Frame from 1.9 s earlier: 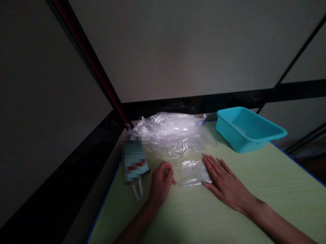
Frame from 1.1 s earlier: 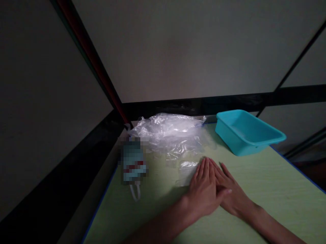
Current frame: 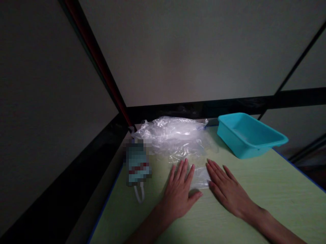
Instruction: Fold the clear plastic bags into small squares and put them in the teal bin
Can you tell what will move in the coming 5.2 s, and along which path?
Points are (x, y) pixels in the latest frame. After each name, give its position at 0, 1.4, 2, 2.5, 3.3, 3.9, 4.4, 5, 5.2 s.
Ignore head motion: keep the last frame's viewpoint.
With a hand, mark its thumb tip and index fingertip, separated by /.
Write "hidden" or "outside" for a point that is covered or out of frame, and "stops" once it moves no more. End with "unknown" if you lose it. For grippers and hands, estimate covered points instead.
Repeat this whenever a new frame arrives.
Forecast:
small folded clear plastic bag: (200, 178) (200, 188) (202, 188) (203, 188) (200, 180) (199, 178) (202, 180) (197, 186) (197, 186)
left hand: (201, 194)/(194, 166) (194, 212)/(205, 206) (195, 209)/(202, 202) (196, 200)/(204, 203) (190, 190)/(185, 170) (190, 190)/(185, 168) (190, 190)/(185, 169) (189, 182)/(188, 176) (188, 181)/(188, 177)
right hand: (210, 182)/(205, 165) (226, 196)/(227, 207) (221, 197)/(214, 198) (226, 221)/(215, 204) (203, 179)/(206, 168) (205, 175)/(208, 166) (211, 172)/(211, 168) (199, 202)/(191, 176) (198, 203)/(190, 176)

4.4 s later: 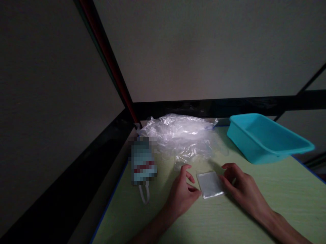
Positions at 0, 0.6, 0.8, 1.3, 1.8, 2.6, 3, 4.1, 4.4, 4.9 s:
small folded clear plastic bag: (210, 184) (205, 190) (205, 189) (208, 189) (209, 190) (209, 191) (209, 191) (209, 190) (210, 189) (211, 185)
left hand: (197, 193)/(192, 170) (196, 185)/(195, 178) (195, 184)/(196, 179) (212, 205)/(207, 175) (217, 211)/(209, 177) (213, 208)/(208, 178) stops
right hand: (221, 176)/(221, 171) (207, 207)/(199, 178) (206, 208)/(197, 179) (213, 200)/(204, 176) (213, 199)/(204, 176) (212, 200)/(203, 178) (212, 202)/(204, 178) (213, 203)/(206, 176) (213, 203)/(205, 176) (219, 194)/(214, 195)

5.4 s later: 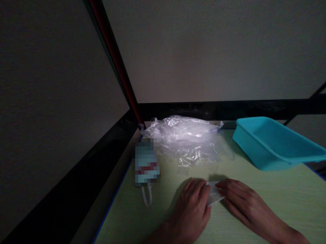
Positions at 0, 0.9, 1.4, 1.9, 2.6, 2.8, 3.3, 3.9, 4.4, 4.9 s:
small folded clear plastic bag: (214, 192) (220, 203) (220, 209) (220, 209) (219, 202) (219, 201) (218, 199) (219, 201) (219, 204) (219, 204)
left hand: (210, 205)/(212, 189) (207, 199)/(208, 204) (208, 192)/(201, 205) (209, 190)/(200, 205) (208, 200)/(204, 183) (207, 198)/(203, 183) (206, 196)/(203, 181) (206, 198)/(210, 193) (207, 200)/(210, 199) (207, 201)/(210, 199)
right hand: (225, 200)/(216, 195) (220, 199)/(224, 203) (219, 198)/(226, 203) (219, 198)/(226, 203) (221, 193)/(228, 199) (220, 193)/(226, 197) (222, 194)/(218, 181) (219, 198)/(214, 191) stops

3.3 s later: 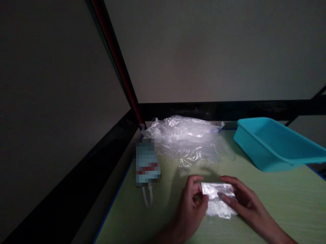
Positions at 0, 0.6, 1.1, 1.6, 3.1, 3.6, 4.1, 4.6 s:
small folded clear plastic bag: (219, 200) (219, 202) (220, 205) (220, 205) (218, 202) (218, 203) (219, 202) (225, 192)
left hand: (207, 197)/(204, 182) (207, 199)/(211, 193) (208, 201)/(211, 200) (207, 202)/(210, 200) (210, 201)/(212, 188) (209, 201)/(211, 185) (209, 201)/(211, 185) (212, 202)/(203, 177)
right hand: (223, 195)/(218, 181) (220, 199)/(215, 191) (220, 201)/(215, 193) (219, 201)/(214, 192) (218, 200)/(210, 185) (220, 200)/(213, 182) (219, 196)/(216, 183) (228, 187)/(229, 190)

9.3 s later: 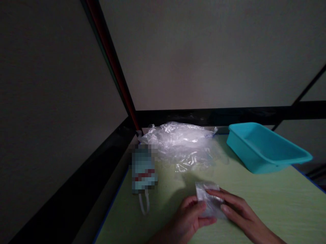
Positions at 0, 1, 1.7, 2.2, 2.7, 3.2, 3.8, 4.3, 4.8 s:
small folded clear plastic bag: (211, 201) (295, 139) (242, 164) (241, 182) (238, 196) (237, 194) (259, 150) stops
teal plastic bin: (265, 148) (266, 147) (295, 182) (305, 196) (296, 192) (304, 195) (281, 152) (265, 145) (262, 145)
left hand: (206, 204)/(207, 200) (247, 140)/(245, 140) (242, 179)/(241, 174) (246, 193)/(244, 184) (241, 190)/(241, 183) (245, 192)/(243, 187) (255, 156)/(247, 158) (248, 139)/(245, 138) unknown
right hand: (219, 207)/(208, 194) (317, 137)/(304, 131) (265, 160)/(250, 153) (259, 184)/(240, 173) (262, 206)/(240, 188) (272, 215)/(248, 194) (290, 170)/(269, 162) (273, 165)/(265, 161) (271, 162)/(263, 159)

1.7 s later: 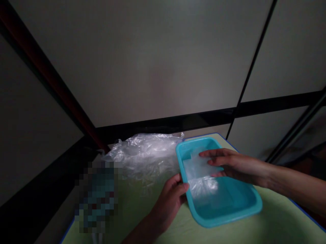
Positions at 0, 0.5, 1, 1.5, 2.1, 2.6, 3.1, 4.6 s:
small folded clear plastic bag: (201, 167) (201, 185) (198, 200) (198, 199) (214, 150) (214, 150) (214, 150) hidden
teal plastic bin: (216, 182) (217, 194) (212, 192) (213, 195) (212, 154) (214, 145) (213, 146) (205, 149)
left hand: (191, 185)/(194, 179) (192, 199)/(194, 189) (188, 197)/(191, 189) (189, 199)/(191, 193) (204, 158)/(200, 161) (206, 141)/(206, 140) unknown
right hand: (207, 162)/(200, 156) (205, 186)/(193, 178) (206, 209)/(193, 193) (213, 214)/(201, 197) (226, 167)/(217, 161) (225, 162)/(221, 159) (224, 159)/(220, 157) (168, 164)/(169, 159)

